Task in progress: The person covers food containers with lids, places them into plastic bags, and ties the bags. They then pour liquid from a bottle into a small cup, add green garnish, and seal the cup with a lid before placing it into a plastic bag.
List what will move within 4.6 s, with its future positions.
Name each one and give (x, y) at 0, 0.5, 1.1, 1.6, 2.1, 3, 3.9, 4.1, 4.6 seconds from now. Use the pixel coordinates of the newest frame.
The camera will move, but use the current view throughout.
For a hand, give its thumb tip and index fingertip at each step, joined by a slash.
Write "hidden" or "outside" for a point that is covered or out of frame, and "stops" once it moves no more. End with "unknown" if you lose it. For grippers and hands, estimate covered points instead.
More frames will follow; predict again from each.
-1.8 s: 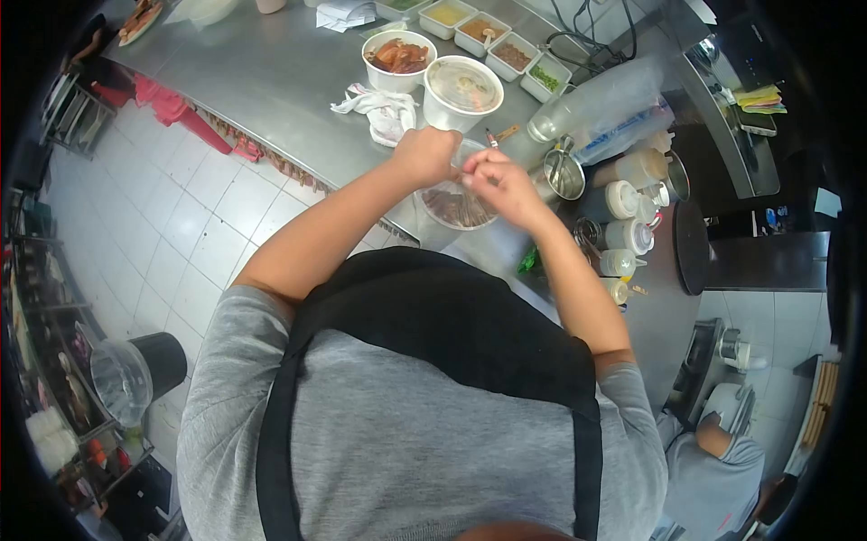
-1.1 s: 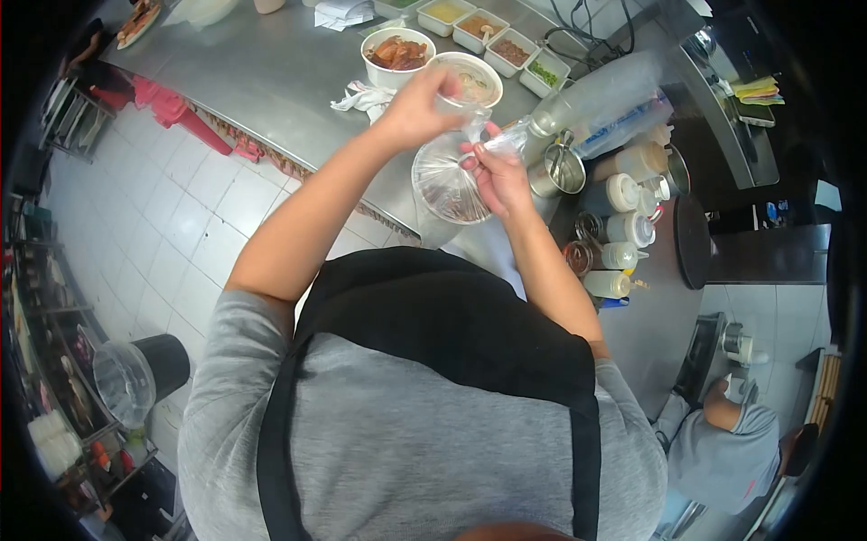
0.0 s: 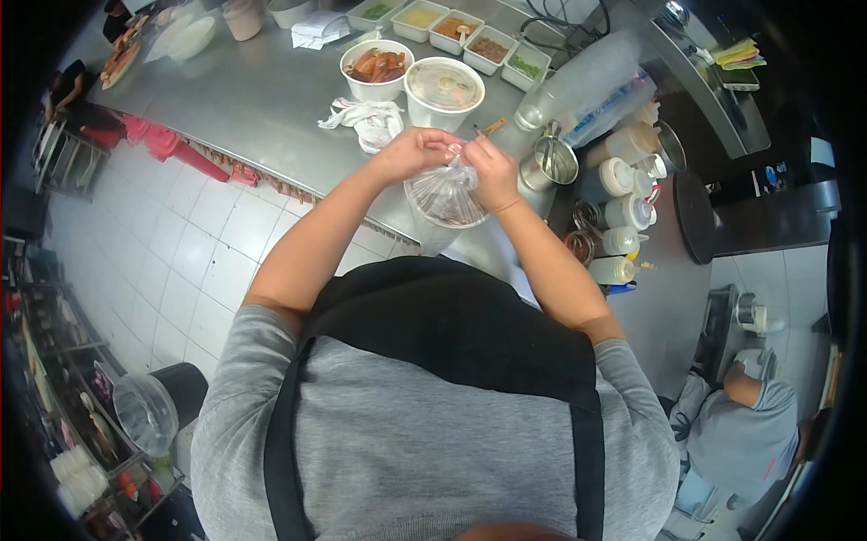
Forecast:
food tub in clear plastic bag: (447, 189) (455, 191) (466, 194) (493, 189) (477, 184) (440, 170) (429, 175) (434, 176) (436, 170)
red-handled scissors: hidden hidden (671, 205) (671, 205) (658, 206) (490, 235) (477, 170) (484, 170) (682, 233)
left hand: (452, 158)/(463, 147) (452, 140)/(463, 133) (445, 126)/(449, 134) (423, 140)/(434, 128) (442, 201)/(438, 161) (456, 136)/(449, 127) (464, 125)/(474, 120) (465, 124)/(474, 121) (403, 294)/(421, 288)
right hand: (467, 158)/(465, 158) (484, 168)/(481, 157) (499, 125)/(488, 138) (528, 156)/(528, 148) (663, 206)/(666, 195) (489, 263)/(501, 259) (470, 197)/(502, 179) (484, 189)/(503, 174) (666, 255)/(670, 240)

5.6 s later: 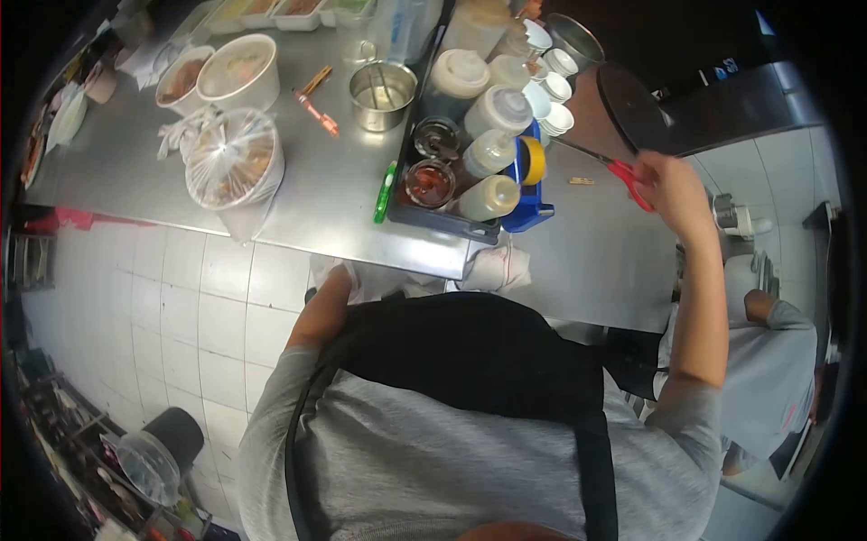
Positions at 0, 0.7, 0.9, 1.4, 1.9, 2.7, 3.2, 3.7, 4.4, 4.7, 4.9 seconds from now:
food tub in clear plastic bag: (233, 160) (233, 160) (233, 160) (233, 160) (233, 160) (233, 160) (233, 160) (253, 150) stops
red-handled scissors: (616, 169) (562, 108) (541, 93) stops
left hand: (361, 258)/(364, 254) (317, 273)/(313, 258) (298, 291)/(293, 279) (250, 284)/(250, 271) (165, 258)/(167, 247) (157, 229)/(153, 225) (194, 200)/(189, 152) (218, 193)/(210, 146) (141, 248)/(121, 212) (133, 241)/(113, 207) (138, 227)/(120, 192)
right hand: (638, 187)/(647, 179) (572, 108)/(567, 105) (527, 67)/(529, 66) (624, 130)/(611, 93) (178, 220)/(143, 62) unknown

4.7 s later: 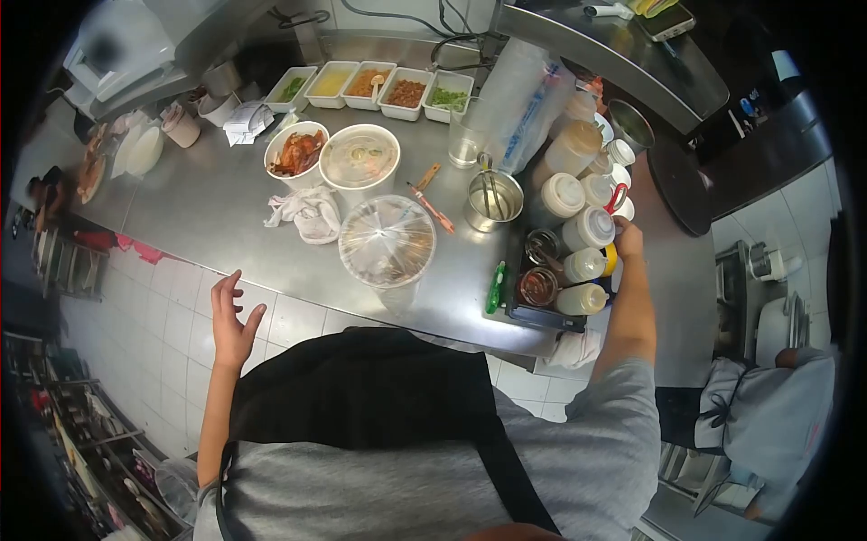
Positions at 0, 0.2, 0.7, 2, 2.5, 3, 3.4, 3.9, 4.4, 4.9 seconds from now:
small clear cup with hinged lid: hidden hidden (680, 265) (334, 64) (343, 58) (348, 58) (367, 58) (384, 58) (395, 59) (401, 62)
left hand: (260, 308)/(238, 273) (266, 296)/(246, 260) (315, 262)/(308, 223) (334, 78)/(329, 70) (347, 67)/(343, 61) (353, 67)/(347, 62) (371, 66)/(367, 59) (384, 68)/(381, 61) (392, 68)/(389, 61) (398, 72)/(395, 65)
right hand: (607, 233)/(612, 217) (624, 237)/(631, 214) (676, 261)/(696, 263) (453, 90)/(458, 90) (454, 83)/(457, 85) (449, 89)/(448, 90) (456, 73)/(462, 75) (450, 100)/(458, 100) (452, 105)/(452, 108) (465, 102)/(472, 97)

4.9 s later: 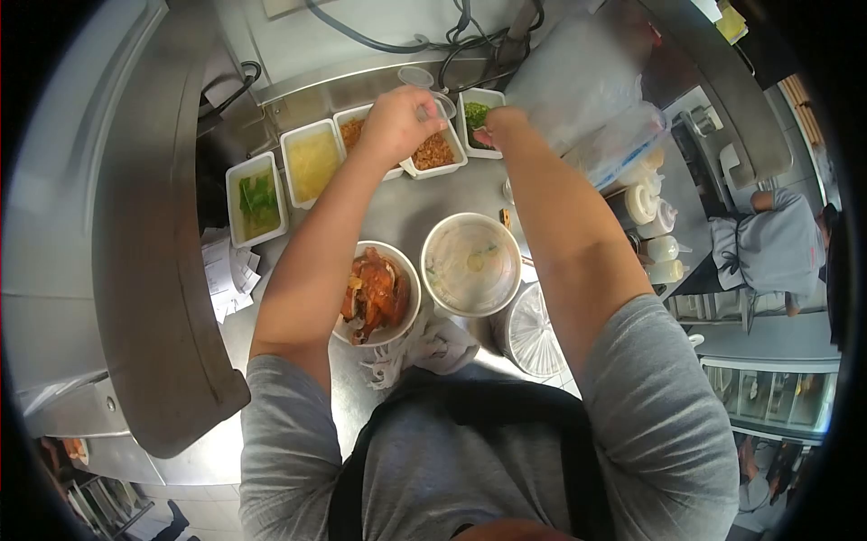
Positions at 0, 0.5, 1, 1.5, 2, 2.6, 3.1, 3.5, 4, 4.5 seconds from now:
small clear cup with hinged lid: (436, 108) (443, 104) (452, 97) (492, 103) (485, 103) (463, 177) (445, 411) (432, 386) (432, 385) (397, 392)
small white spoon: (477, 136) (476, 125) (485, 101) (515, 109) (494, 96) (482, 114) hidden hidden hidden hidden
left hand: (440, 125)/(426, 114) (448, 121)/(442, 91) (457, 116)/(458, 69) (499, 123)/(494, 65) (489, 124)/(470, 70) (463, 205)/(443, 110) (458, 421)/(437, 411) (432, 401)/(414, 393) (440, 396)/(419, 374) (375, 441)/(351, 439)
right hand: (487, 123)/(485, 112) (487, 122)/(484, 113) (493, 107)/(493, 99) (530, 106)/(525, 102) (510, 92)/(505, 83) (472, 86)/(462, 98) (467, 415)/(459, 415) (442, 390)/(437, 378) (439, 394)/(439, 376) (706, 382)/(708, 379)

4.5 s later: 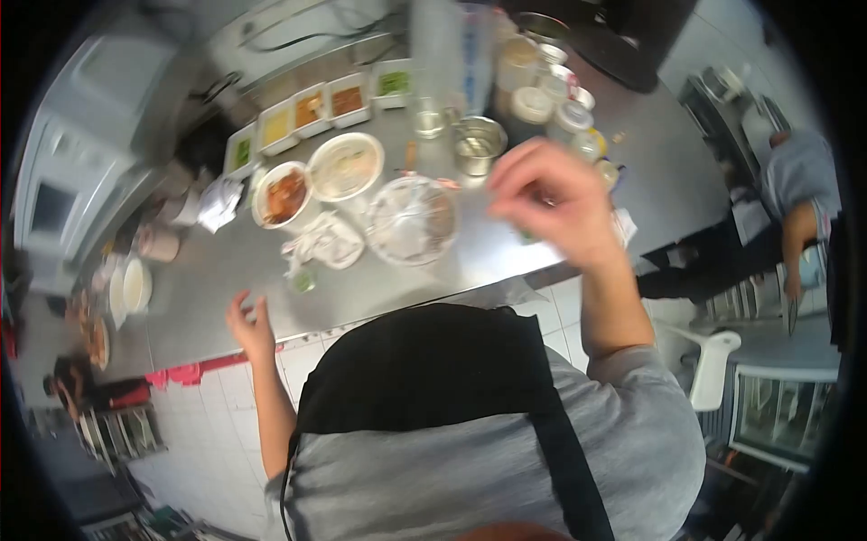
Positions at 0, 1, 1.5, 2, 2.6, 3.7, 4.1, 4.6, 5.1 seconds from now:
small clear cup with hinged lid: hidden (593, 130) (596, 112) (618, 197) (481, 313) (375, 419) (305, 469) (195, 421) (133, 363)
small wooden clothespin: hidden (635, 131) (635, 131) (635, 131) (635, 93) hidden hidden hidden hidden
left hand: (261, 299)/(246, 292) (456, 310)/(446, 296) (452, 318)/(443, 305) (623, 224)/(612, 203) (500, 328)/(497, 326) (389, 423)/(382, 425) (321, 467)/(302, 460) (203, 419)/(193, 415) (137, 360)/(131, 358)
right hand: (497, 200)/(504, 198) (593, 135)/(594, 116) (597, 117)/(594, 96) (632, 201)/(638, 185) (633, 96)/(634, 92) unknown

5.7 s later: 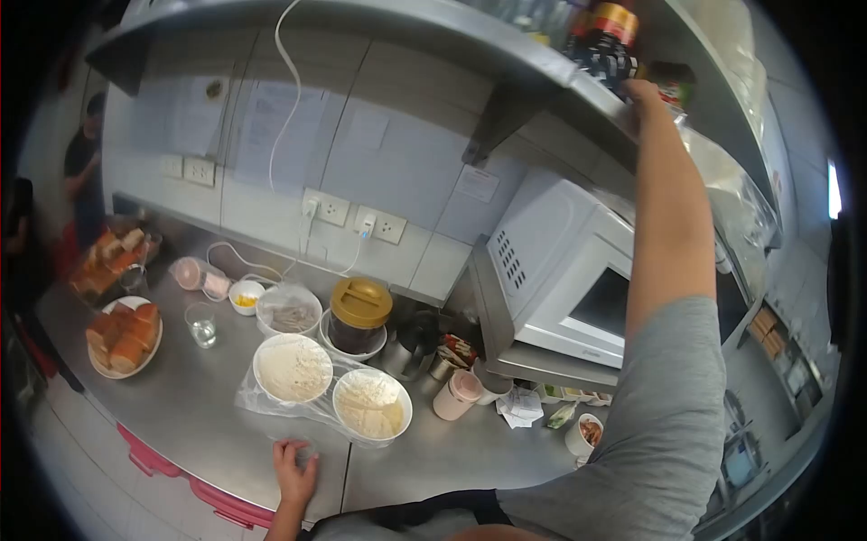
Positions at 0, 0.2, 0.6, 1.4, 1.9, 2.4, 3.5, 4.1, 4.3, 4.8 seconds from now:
small clear cup with hinged lid: (301, 456) (305, 456) (306, 456) (304, 458) (357, 503) (437, 532) (447, 499) (450, 512) (458, 508) (470, 495)
dark sauce bottle with red cap and yellow label: (662, 94) (650, 84) (630, 68) (743, 234) (541, 473) (540, 467) (561, 467) (551, 469) (536, 467) (513, 486)
left hand: (315, 459)/(304, 448) (318, 458)/(307, 445) (316, 462)/(306, 448) (316, 461)/(306, 451) (372, 508)/(362, 501) (450, 533)/(443, 527) (456, 509)/(452, 498) (459, 524)/(456, 512) (467, 519)/(462, 501) (471, 506)/(469, 477)
right hand: (620, 87)/(623, 90) (613, 81)/(608, 84) (611, 72)/(613, 80) (744, 259)/(713, 227) (525, 501)/(542, 468) (536, 489)/(559, 455) (580, 446)/(574, 426) (592, 423)/(567, 432) (526, 489)/(545, 448) (526, 506)/(519, 473)

